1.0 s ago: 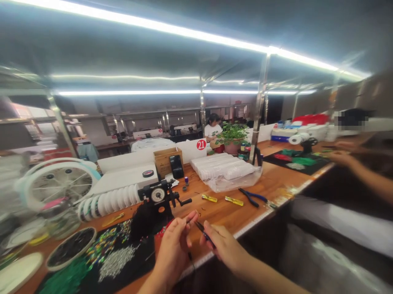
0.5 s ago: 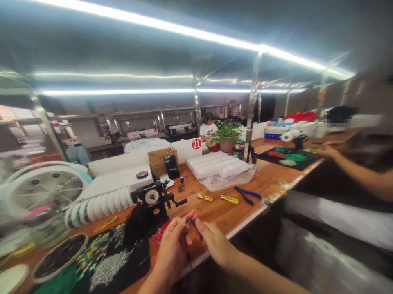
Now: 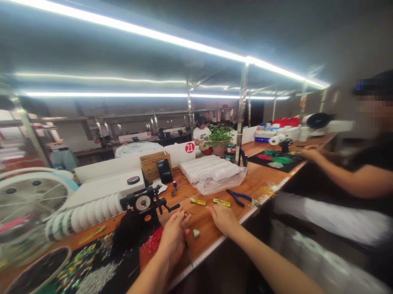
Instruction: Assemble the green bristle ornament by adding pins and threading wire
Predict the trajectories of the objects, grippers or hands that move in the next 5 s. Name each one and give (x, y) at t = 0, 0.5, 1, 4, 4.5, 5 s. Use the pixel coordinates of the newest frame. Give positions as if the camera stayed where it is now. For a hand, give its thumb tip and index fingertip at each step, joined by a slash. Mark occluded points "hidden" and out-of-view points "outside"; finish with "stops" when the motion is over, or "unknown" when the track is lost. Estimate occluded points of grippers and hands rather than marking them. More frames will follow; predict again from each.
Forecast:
pink and dark thread snips: (210, 222) (216, 215) stops
yellow lighter: (222, 203) (216, 195) hidden hidden hidden (193, 203)
thin line with green beads: (185, 237) (187, 232) (185, 229) hidden hidden hidden
left hand: (185, 213)/(186, 211) (186, 212)/(187, 219) (185, 211)/(186, 223) (182, 200)/(184, 207) stops
right hand: (209, 207)/(211, 214) (213, 199)/(212, 198) unknown

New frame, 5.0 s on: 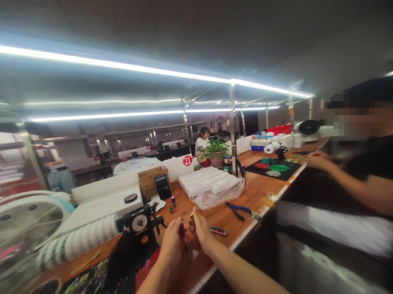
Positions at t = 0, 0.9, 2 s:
yellow lighter: (192, 220) (224, 229) (224, 229)
left hand: (182, 217)/(182, 224) (171, 263)/(169, 283) outside
right hand: (194, 207)/(193, 220) (187, 275)/(192, 286) outside

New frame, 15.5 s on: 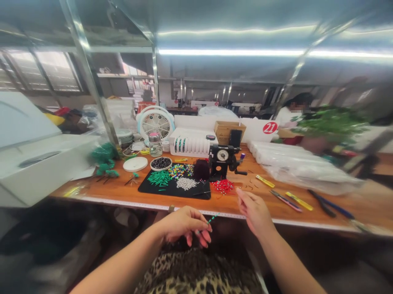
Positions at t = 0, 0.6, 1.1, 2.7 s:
left hand: (210, 228)/(211, 231) (209, 227)/(208, 232) (210, 226)/(212, 229) (205, 216)/(209, 226)
right hand: (237, 189)/(242, 205) (239, 192)/(245, 208) (239, 192)/(244, 209) (241, 195)/(245, 213)

